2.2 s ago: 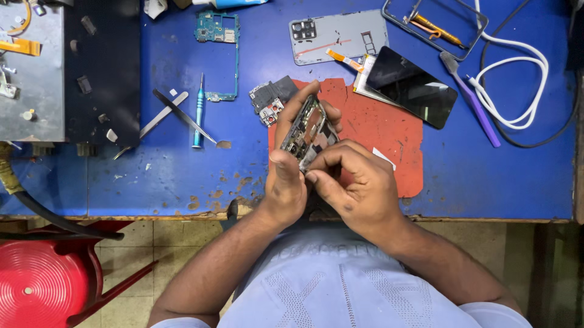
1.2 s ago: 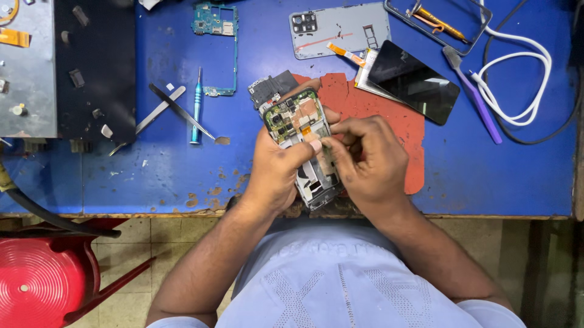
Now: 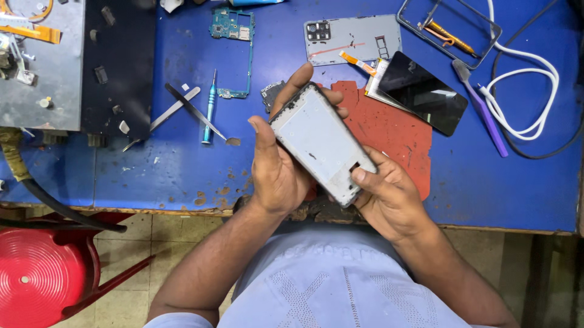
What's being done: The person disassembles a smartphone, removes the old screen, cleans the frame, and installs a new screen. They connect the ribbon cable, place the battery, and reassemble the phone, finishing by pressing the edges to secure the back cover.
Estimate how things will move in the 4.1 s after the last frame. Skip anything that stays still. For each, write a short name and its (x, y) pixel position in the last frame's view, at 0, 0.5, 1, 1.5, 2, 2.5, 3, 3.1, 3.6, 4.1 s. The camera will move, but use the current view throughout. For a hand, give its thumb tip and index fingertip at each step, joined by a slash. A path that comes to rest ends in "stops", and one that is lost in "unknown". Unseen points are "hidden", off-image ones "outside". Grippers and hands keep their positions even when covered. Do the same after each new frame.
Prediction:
open smartphone chassis: (324, 144) (293, 157) (307, 165) (276, 130) (301, 142) (232, 109) (248, 112) (246, 120) (303, 135) (312, 139)
purple toothbrush: (482, 108) (482, 108) (505, 93) (351, 155) (314, 129) (342, 205) (328, 186) (363, 153) (347, 117) (421, 156)
left hand: (245, 122)/(307, 75) (228, 123)/(296, 96) (249, 127)/(317, 97) (199, 107)/(275, 64) (228, 116)/(302, 64) (132, 78)/(203, 33) (152, 80)/(218, 33) (157, 82)/(218, 37) (237, 111)/(295, 65) (351, 186)/(345, 93)
right hand: (358, 169)/(339, 147) (391, 161)/(396, 144) (509, 112)/(510, 98) (346, 160)/(346, 145) (318, 145)/(321, 129) (343, 216)/(334, 204) (331, 191)/(336, 184) (360, 161)/(359, 150) (351, 139)/(356, 121) (416, 162)/(422, 153)

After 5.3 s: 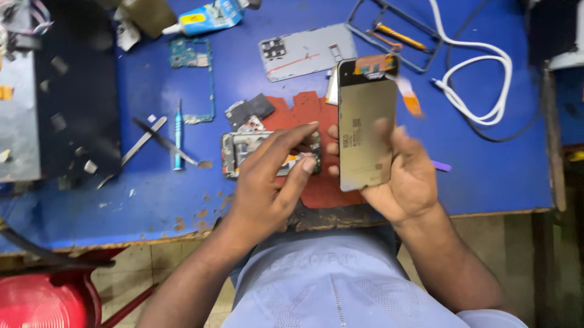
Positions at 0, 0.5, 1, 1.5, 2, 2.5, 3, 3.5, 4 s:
phone display with orange ribbon cable: (367, 123) (337, 136) (337, 133) (344, 135) (341, 137) (319, 161) (319, 166) (307, 180) (314, 199)
left hand: (310, 161)/(311, 127) (310, 169)/(312, 165) (306, 175)/(309, 171) (306, 178)/(304, 178) (303, 181)/(297, 181) (284, 146)/(290, 141) (299, 175)/(298, 134) (298, 171)/(307, 147) (311, 185)/(319, 168)
right hand: (403, 129)/(355, 115) (351, 142)/(332, 123) (347, 144)/(333, 117) (349, 156)/(346, 144) (345, 162)/(343, 136) (334, 186)/(328, 155) (332, 188)/(326, 154) (323, 187)/(338, 135) (328, 169)/(325, 151)

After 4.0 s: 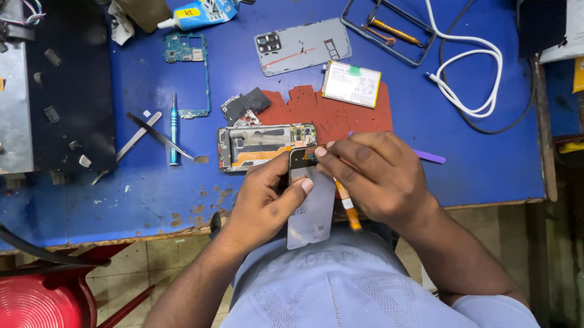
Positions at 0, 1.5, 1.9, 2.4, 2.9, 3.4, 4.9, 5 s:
left hand: (308, 183)/(315, 166) (316, 186)/(316, 179) (317, 186)/(321, 175) (312, 182)/(317, 168) (314, 184)/(318, 175) (312, 183)/(317, 170) (274, 148)/(335, 144) (275, 150)/(336, 146)
right hand: (324, 167)/(321, 149) (325, 159)/(324, 146) (320, 151)/(329, 149) (330, 163)/(331, 142) (333, 156)/(338, 146) (331, 161)/(335, 147) (315, 178)/(315, 162) (315, 177)/(315, 161)

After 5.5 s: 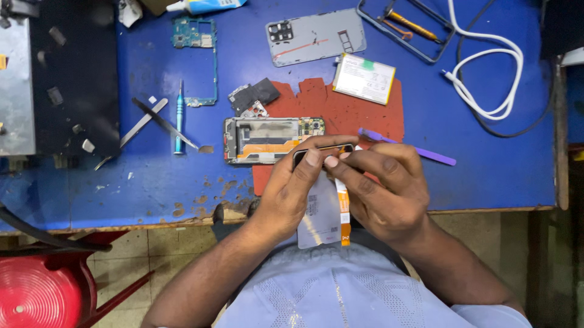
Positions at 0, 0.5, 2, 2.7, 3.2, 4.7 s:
phone display with orange ribbon cable: (322, 197) (320, 190) (330, 214) (319, 214) (324, 209) (313, 209)
left hand: (312, 151)/(350, 145) (318, 150)/(338, 140) (344, 201)/(351, 200) (337, 195)/(351, 192) (342, 193)/(348, 191) (327, 186)/(338, 175)
right hand: (327, 172)/(329, 158) (329, 179)/(326, 174) (353, 182)/(344, 161) (370, 168)/(365, 148) (347, 181)/(362, 151) (394, 138)/(408, 114)

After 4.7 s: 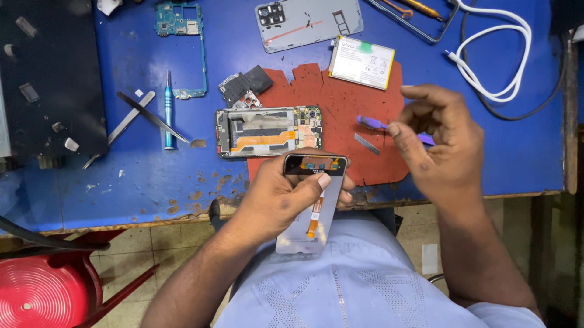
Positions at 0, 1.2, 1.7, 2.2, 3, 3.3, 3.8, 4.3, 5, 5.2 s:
phone display with orange ribbon cable: (310, 203) (317, 143) (278, 144) (290, 154) (289, 157) (292, 159) (300, 157) (301, 157) (294, 155) (284, 150)
left hand: (325, 179)/(337, 167) (266, 145)/(255, 105) (283, 151)/(271, 124) (292, 158)/(285, 127) (294, 157)/(283, 120) (297, 159)/(284, 123) (308, 167)/(296, 149) (308, 171)/(296, 151) (303, 165)/(287, 146) (289, 156)/(271, 122)
right hand: (396, 126)/(412, 100) (372, 149)/(374, 120) (326, 188)/(323, 170) (335, 169)/(336, 186) (329, 178)/(325, 179) (334, 171)/(328, 177) (335, 173)/(334, 175) (335, 171)/(334, 175) (339, 175)/(330, 169) (336, 170)/(322, 160)

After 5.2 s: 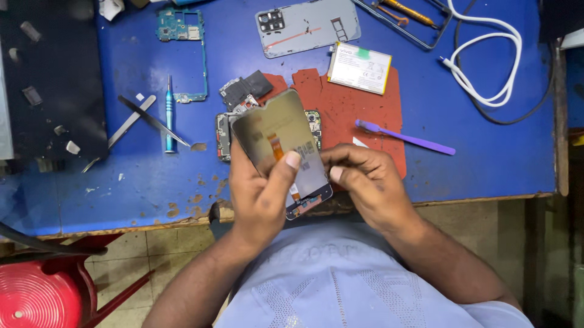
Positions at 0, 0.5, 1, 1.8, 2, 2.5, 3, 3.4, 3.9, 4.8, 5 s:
open smartphone chassis: (226, 137) (226, 137) (265, 110) (262, 114) stops
phone display with orange ribbon cable: (284, 153) (258, 169) (274, 142) (337, 148) (332, 147) stops
purple toothbrush: (406, 138) (405, 138) (410, 125) stops
small metal blade: (360, 143) (360, 143) (363, 150) (375, 145) (360, 161) (349, 166) (344, 172) (343, 166) (344, 171) stops
left hand: (289, 158)/(272, 125) (263, 163)/(255, 123) (277, 138)/(267, 100) (344, 152)/(324, 89) (341, 155)/(320, 95) (341, 154)/(320, 99) stops
right hand: (335, 173)/(321, 163) (389, 144)/(392, 122) (365, 156)/(371, 152) (379, 150)/(380, 138) (368, 163)/(364, 154) (361, 167)/(354, 160) (360, 172)/(348, 165) (363, 174)/(347, 162) (368, 179)/(352, 163) (359, 175)/(352, 166) (362, 178)/(350, 168)

